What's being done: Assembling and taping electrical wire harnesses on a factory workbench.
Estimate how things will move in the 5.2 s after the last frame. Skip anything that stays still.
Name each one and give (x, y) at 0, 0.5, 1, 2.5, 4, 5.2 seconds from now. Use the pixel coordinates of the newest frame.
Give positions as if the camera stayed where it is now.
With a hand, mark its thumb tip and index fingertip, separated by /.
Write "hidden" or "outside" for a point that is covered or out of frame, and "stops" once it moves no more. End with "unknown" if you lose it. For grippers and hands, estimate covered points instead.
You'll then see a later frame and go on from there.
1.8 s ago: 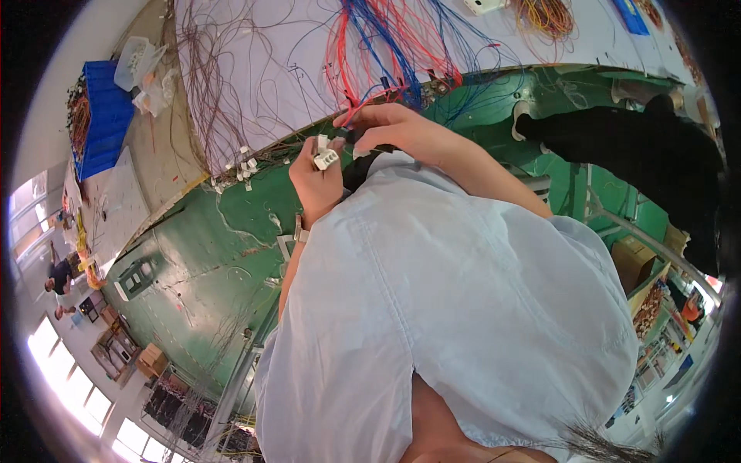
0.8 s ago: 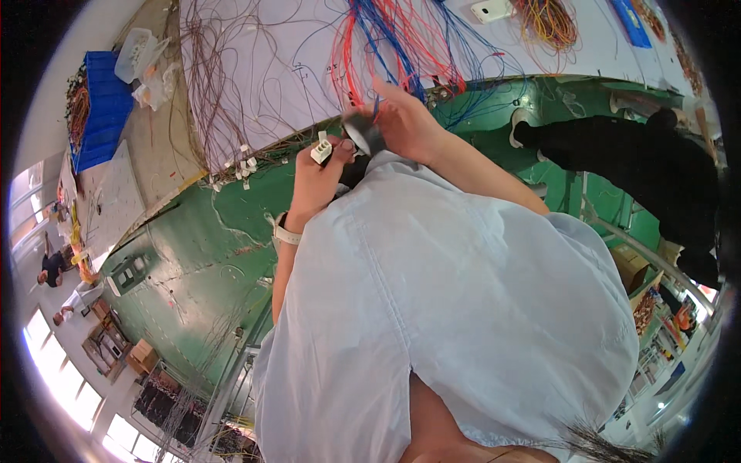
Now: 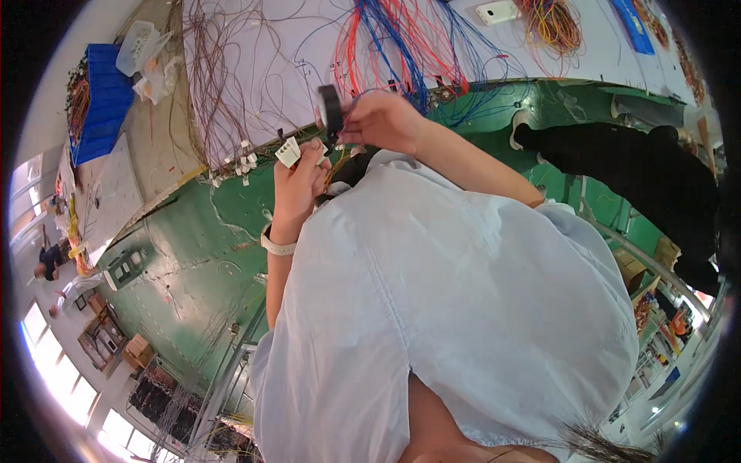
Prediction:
black tape roll: (330, 112) (347, 133) (356, 163) (340, 120) (365, 138) (360, 123)
multicolored wire harness with white connectors: (315, 156) (317, 157) (318, 161) (305, 173) (313, 166) (320, 149)
left hand: (316, 142)/(323, 153) (308, 148)/(319, 166) (307, 151)/(317, 168) (292, 169)/(300, 187) (316, 168)/(329, 178) (316, 145)/(324, 163)
right hand: (351, 116)/(328, 120) (345, 153)/(323, 128) (345, 144)/(322, 132) (353, 108)/(328, 125) (365, 140)/(343, 138) (364, 94)/(332, 114)

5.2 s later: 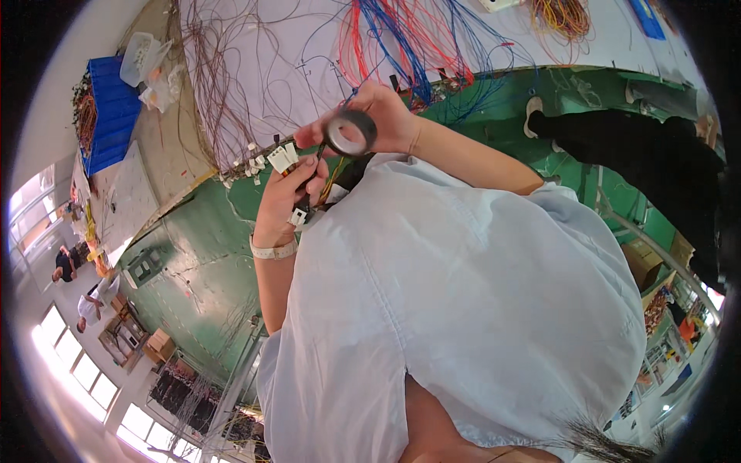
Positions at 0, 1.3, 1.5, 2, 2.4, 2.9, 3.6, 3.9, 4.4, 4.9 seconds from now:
black tape roll: (350, 132) (344, 139) (335, 117) (353, 129) (348, 130) (350, 111) (415, 53) (435, 38) (461, 20) (461, 20)
multicolored wire harness with white connectors: (313, 160) (314, 148) (324, 153) (315, 147) (317, 144) (314, 143) (386, 154) (320, 115) (334, 133) (288, 300)
left hand: (311, 155)/(320, 172) (314, 143)/(327, 147) (325, 146)/(332, 163) (315, 138)/(322, 154) (318, 127)/(328, 142) (313, 131)/(319, 146) (399, 167)/(390, 184) (329, 116)/(332, 134) (336, 135)/(352, 153) (245, 317)/(252, 303)
right hand: (352, 102)/(321, 125) (339, 144)/(310, 137) (336, 126)/(318, 109) (356, 79)/(332, 114) (345, 132)/(324, 127) (336, 95)/(316, 108) (419, 165)/(428, 169) (495, 48)/(500, 57) (361, 115)/(344, 106) (308, 289)/(307, 286)

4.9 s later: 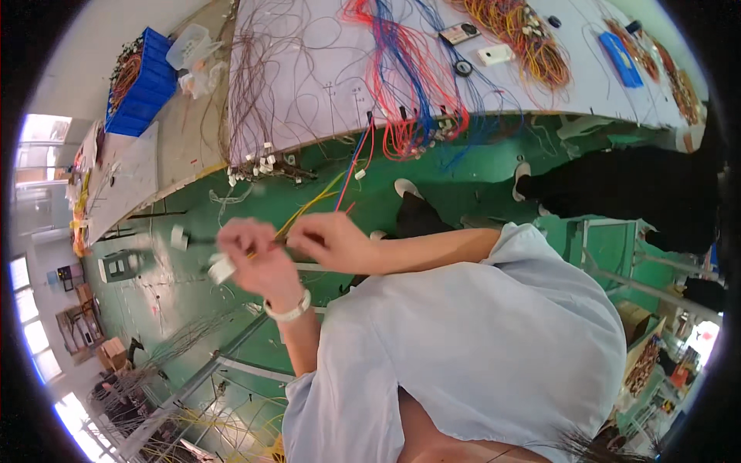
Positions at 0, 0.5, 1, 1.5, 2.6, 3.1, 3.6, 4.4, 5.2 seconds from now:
multicolored wire harness with white connectors: (276, 241) (228, 436) (216, 450) (212, 405) (344, 232) (345, 176) (348, 247) (328, 226) (342, 302)
left hand: (225, 241)/(238, 228) outside outside outside (327, 207)/(334, 214) (323, 131)/(322, 135) (337, 221)/(350, 223) (282, 210)/(289, 201) (193, 316)/(222, 319)
right hand: (298, 238)/(298, 237) (309, 242)/(305, 230) (350, 117)/(345, 117) (388, 147)/(383, 144) (410, 189)/(423, 182) (589, 379)/(583, 379) (393, 169)/(382, 173) (555, 259)/(557, 256) (314, 238)/(324, 289)

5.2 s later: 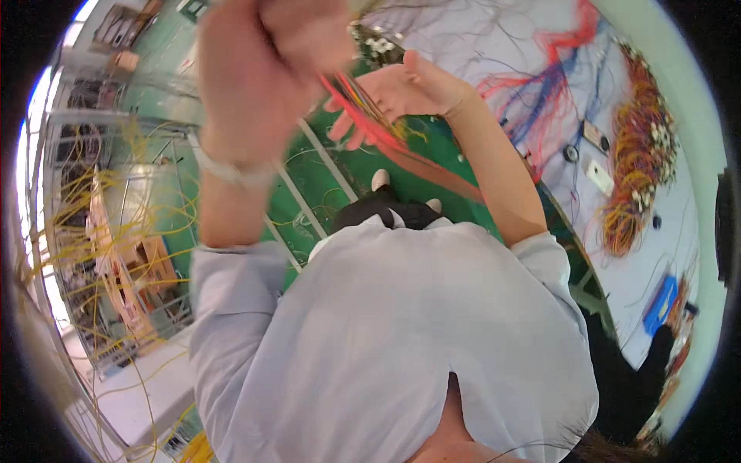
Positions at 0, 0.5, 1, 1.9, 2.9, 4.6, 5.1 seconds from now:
multicolored wire harness with white connectors: (350, 102) (255, 220) (277, 153) (328, 153) (301, 131) (238, 9) outside
left hand: outside (254, 240)/(288, 250) (238, 147)/(243, 154) (332, 144)/(334, 157) (300, 115)/(317, 104) unknown
right hand: (379, 66)/(337, 110) (254, 200)/(251, 207) (413, 147)/(416, 159) (192, 138)/(195, 146) (316, 31)/(326, 35) (320, 114)/(335, 58) (490, 78)/(481, 102)

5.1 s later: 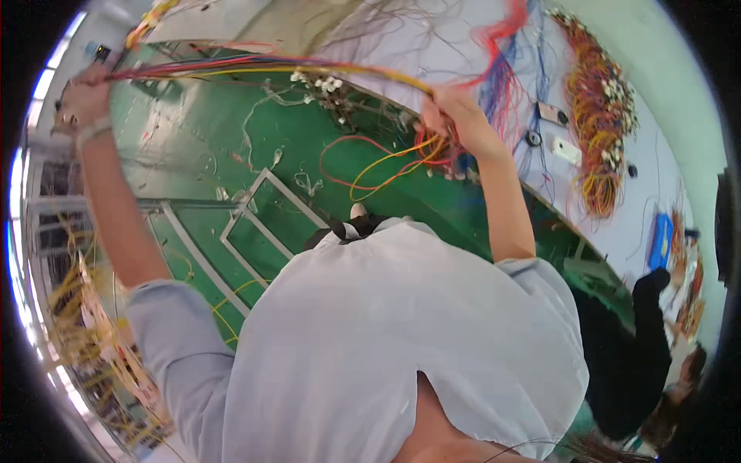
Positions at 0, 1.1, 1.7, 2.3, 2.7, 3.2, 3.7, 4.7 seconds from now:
multicolored wire harness with white connectors: (232, 65) (144, 113) (90, 161) (289, 95) (270, 98) (236, 104) (306, 79) (293, 97)
left hand: (89, 77)/(98, 85) (96, 122)/(100, 140) (47, 186)/(50, 199) (261, 98)/(282, 88) (258, 92)/(270, 95) (207, 97)/(216, 98) (265, 81)/(277, 78) (281, 79)/(290, 83)
right hand: (437, 93)/(434, 117) (229, 166)/(226, 128) (206, 176)/(212, 182) (271, 115)/(276, 119) (299, 112)/(306, 112) (350, 75)/(351, 84) (320, 82)/(321, 44) (341, 87)/(349, 73)

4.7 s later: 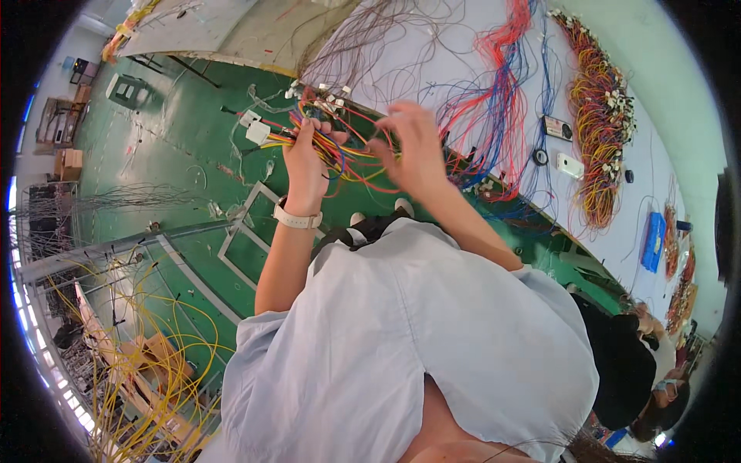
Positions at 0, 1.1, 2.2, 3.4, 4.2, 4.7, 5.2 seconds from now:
multicolored wire harness with white connectors: (324, 145) (335, 156) (363, 166) (340, 176) (355, 183) (588, 200) hidden
left hand: (308, 117)/(319, 124) (332, 135)/(341, 140) (349, 143)/(356, 143) (320, 146)/(334, 133) (340, 155)/(336, 162) (586, 218)/(586, 194) (422, 190)/(413, 188)
right hand: (380, 138)/(391, 124) (359, 119)/(352, 126) (407, 131)/(408, 143) (441, 149)/(440, 170) (353, 274)/(365, 274) (559, 211)/(564, 198) (583, 133)/(577, 125)

